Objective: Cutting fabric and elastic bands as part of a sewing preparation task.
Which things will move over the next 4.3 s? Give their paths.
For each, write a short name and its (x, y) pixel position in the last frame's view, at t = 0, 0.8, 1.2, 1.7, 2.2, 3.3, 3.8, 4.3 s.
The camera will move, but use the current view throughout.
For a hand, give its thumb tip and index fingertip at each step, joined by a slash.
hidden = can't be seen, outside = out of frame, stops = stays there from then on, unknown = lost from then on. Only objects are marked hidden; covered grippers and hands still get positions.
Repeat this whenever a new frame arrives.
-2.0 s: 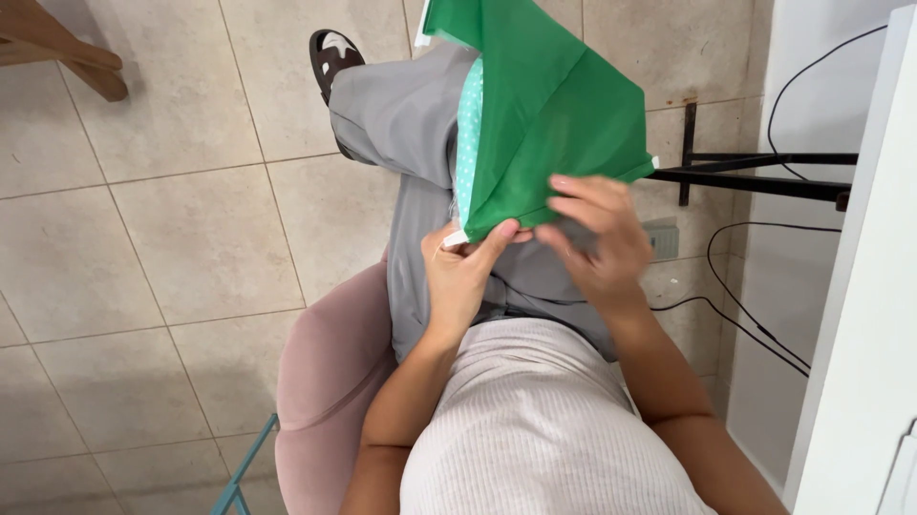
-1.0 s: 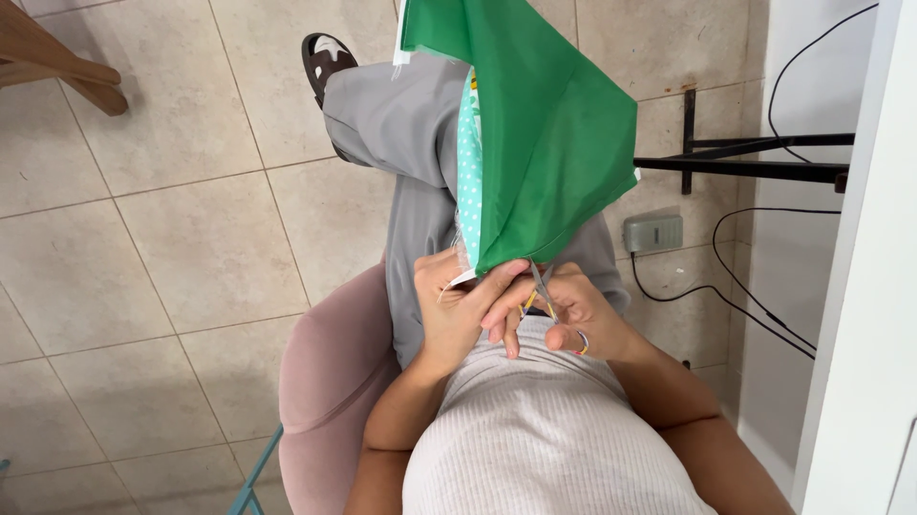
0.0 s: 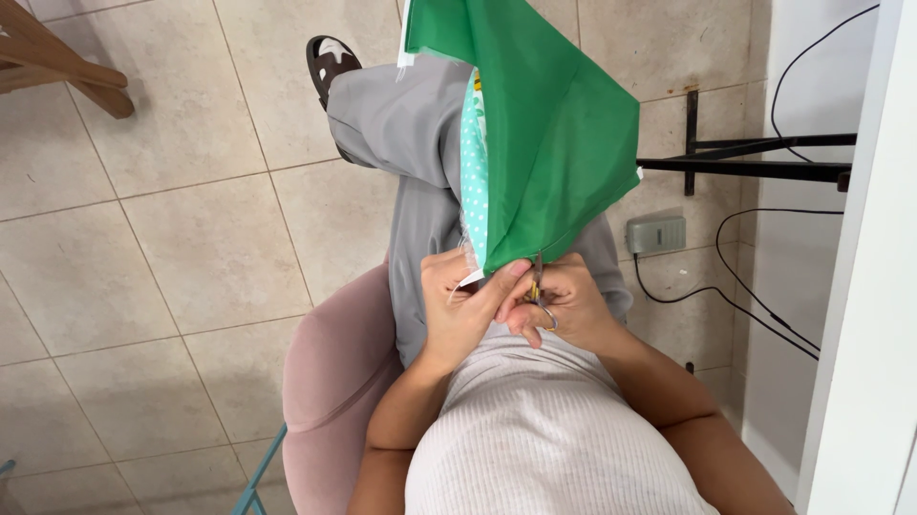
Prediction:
left hand: (527, 262)/(527, 274) (534, 261)/(519, 300) (535, 261)/(521, 298) (516, 269)/(521, 278) (533, 269)/(518, 319) (529, 268)/(515, 321) stops
right hand: (504, 325)/(506, 314) (520, 339)/(502, 326) (518, 339)/(502, 328) (517, 339)/(505, 328) (515, 344)/(507, 328) (506, 345)/(511, 326) (511, 348)/(513, 334) (503, 343)/(514, 328)

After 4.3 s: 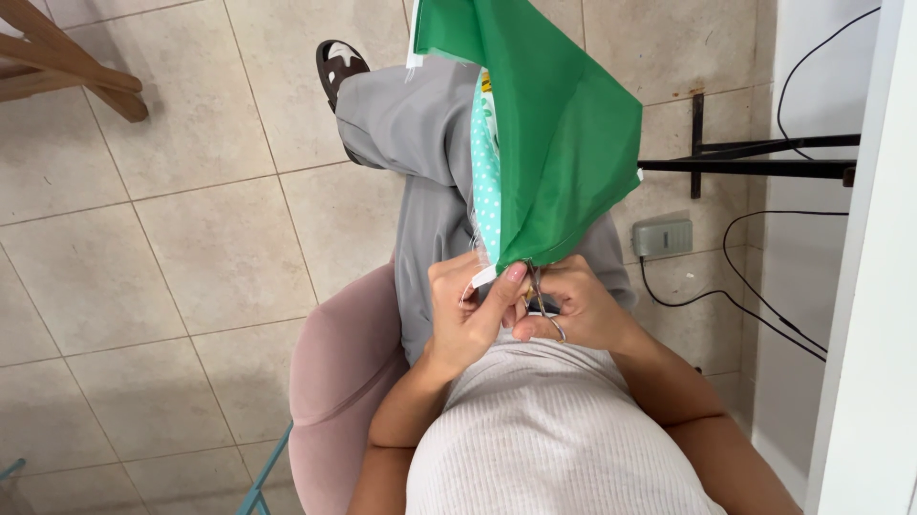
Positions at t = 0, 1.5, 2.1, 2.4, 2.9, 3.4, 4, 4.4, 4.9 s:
small metal scissors: (539, 298) (541, 301) (541, 302) (580, 313) (569, 295) (575, 296) (566, 312) (534, 300) (548, 302)
left hand: (529, 265)/(516, 320) (524, 267)/(516, 317) (530, 273)/(522, 321) (518, 269)/(503, 313) (520, 265)/(519, 299) (500, 254)/(501, 302) (497, 254)/(499, 301) (505, 262)/(512, 320) (507, 266)/(515, 319)
right hand: (506, 339)/(518, 325) (513, 348)/(519, 334) (511, 344)/(523, 331) (536, 340)/(529, 324) (541, 252)/(546, 259) (549, 256)/(557, 262) (516, 340)/(532, 335) (506, 356)/(512, 324) (514, 353)/(518, 316)

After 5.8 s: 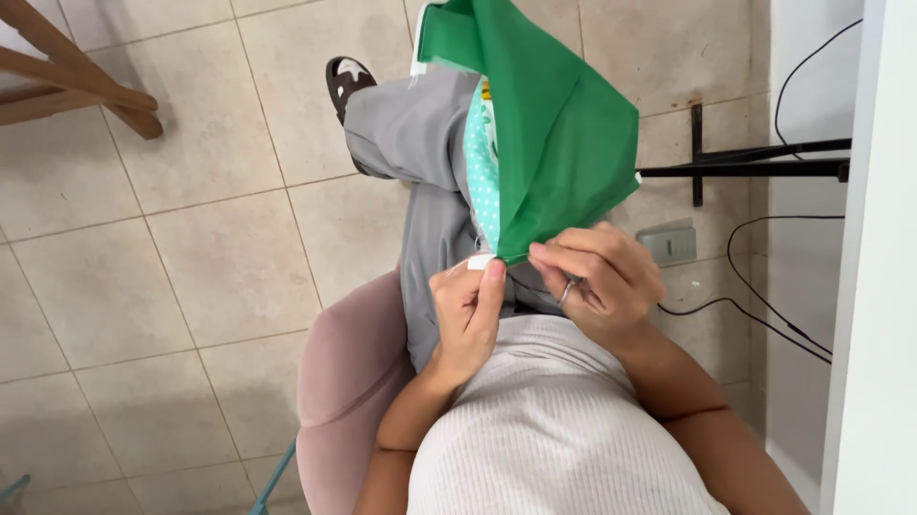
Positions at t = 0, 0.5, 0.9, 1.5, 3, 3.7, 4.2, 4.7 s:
green-lined patterned fabric piece: (545, 132) (545, 129) (538, 124) (521, 136) (532, 158) (534, 162) (534, 164) (528, 155)
small metal scissors: (573, 283) (570, 272) (612, 280) (590, 266) (556, 294) (553, 297) (548, 300) (621, 321)
left hand: (498, 256)/(488, 311) (501, 248)/(500, 299) (466, 244)/(468, 299) (502, 228)/(490, 200) (526, 273)/(519, 259) (525, 275)/(521, 269) (529, 282)/(521, 267) (513, 276)/(508, 254)
right hand: (537, 247)/(537, 247) (521, 249)/(524, 252) (551, 250)/(560, 241) (553, 217)/(552, 227) (545, 340)/(512, 328) (542, 341)/(509, 332) (519, 336)/(509, 327) (553, 315)/(552, 302)

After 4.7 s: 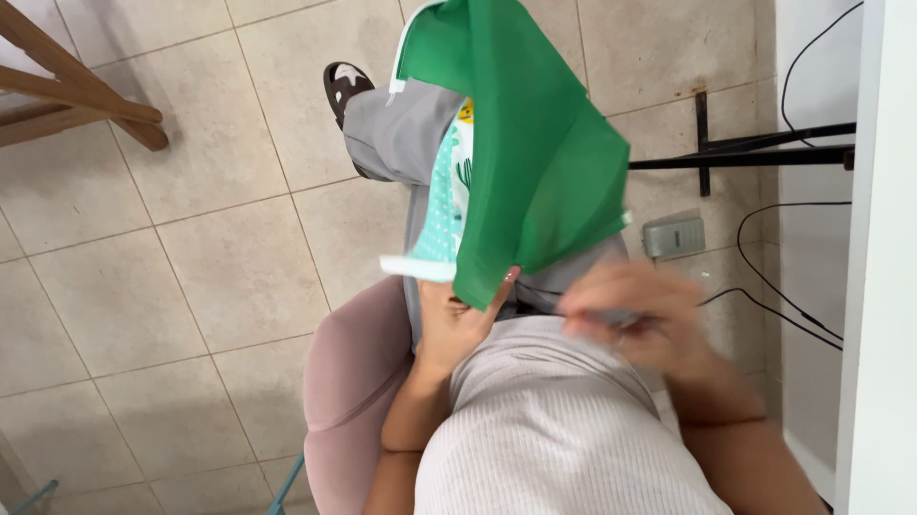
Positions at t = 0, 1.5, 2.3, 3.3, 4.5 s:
green-lined patterned fabric piece: (519, 154) (512, 218) (517, 248) (523, 236) (526, 244)
small metal scissors: (616, 320) hidden (573, 227) (549, 270) (556, 276)
left hand: (508, 277)/(503, 255) (508, 223)/(497, 211) (488, 236)/(491, 240) (518, 240)/(518, 234) (526, 251)/(531, 245)
right hand: (548, 317)/(546, 304) (515, 237)/(510, 245) (517, 219)/(538, 204) (520, 296)/(539, 273) (526, 301)/(535, 276)

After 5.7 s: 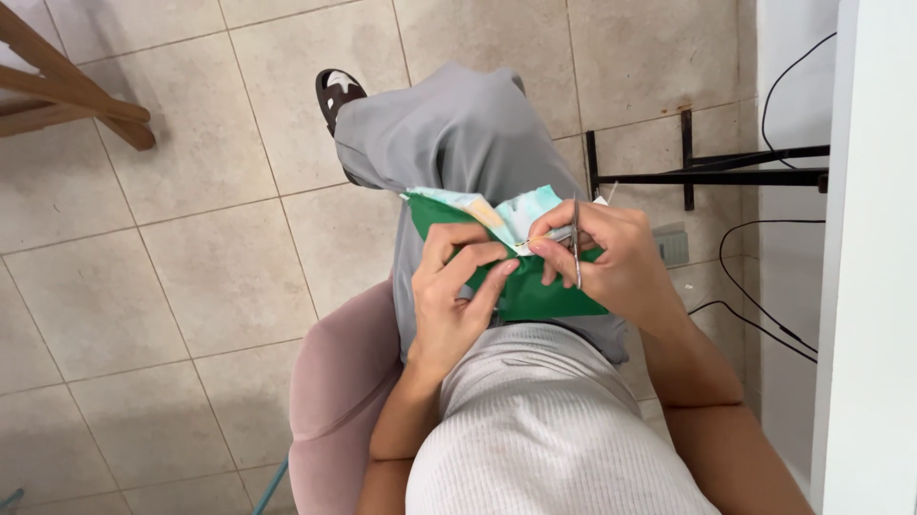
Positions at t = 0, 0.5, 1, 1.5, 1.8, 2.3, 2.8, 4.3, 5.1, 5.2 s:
small metal scissors: (576, 240) (545, 289) (548, 285) (548, 286) (548, 284) (553, 281) (556, 280) (616, 268) (543, 276) (543, 277)
left hand: (516, 259)/(509, 252) (524, 259)/(517, 258) (520, 260)/(521, 258) (521, 260)/(519, 258) (522, 261)/(521, 258) (524, 264)/(522, 264) (527, 266)/(527, 264) (509, 254)/(504, 255) (512, 255)/(511, 253) (512, 256)/(512, 253)
right hand: (536, 240)/(535, 237) (511, 321)/(531, 295) (513, 320)/(529, 287) (512, 317)/(526, 287) (511, 317)/(536, 286) (515, 311)/(555, 298) (519, 297)/(552, 282) (544, 250)/(555, 232) (503, 300)/(536, 283) (506, 299)/(535, 282)

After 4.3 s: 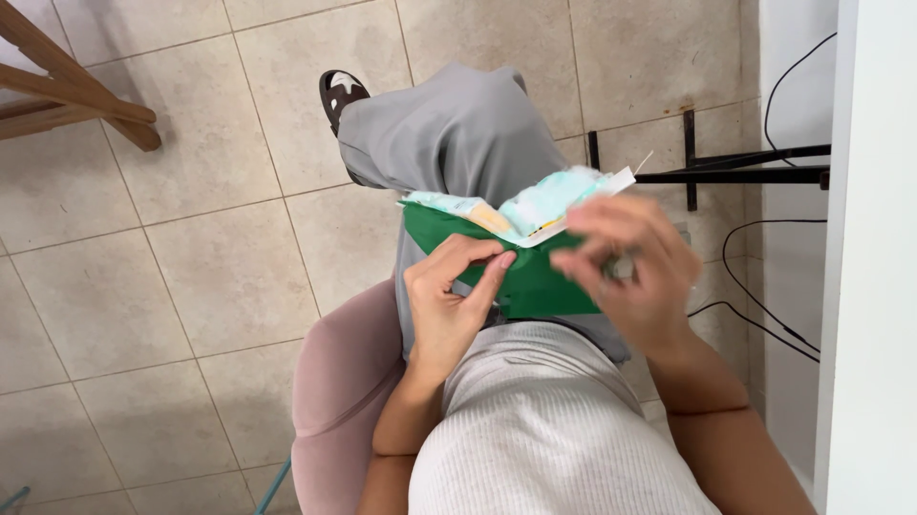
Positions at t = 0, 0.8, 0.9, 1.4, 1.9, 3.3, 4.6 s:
green-lined patterned fabric piece: (519, 246) (521, 244) (521, 245) (523, 237) (492, 222) (524, 193) (521, 193)
small metal scissors: (619, 269) (546, 278) (547, 279) (593, 276) (610, 270) (564, 288) (569, 278)
left hand: (512, 255)/(508, 256) (516, 256)/(515, 255) (516, 257)/(515, 255) (525, 262)/(525, 261) (522, 279)/(512, 258) (555, 248)/(558, 241) (556, 243)/(560, 241)
right hand: (547, 252)/(558, 233) (506, 302)/(539, 285) (509, 300)/(538, 284) (542, 268)/(545, 239) (560, 259)/(562, 252) (530, 326)/(537, 296) (535, 305)/(542, 292)

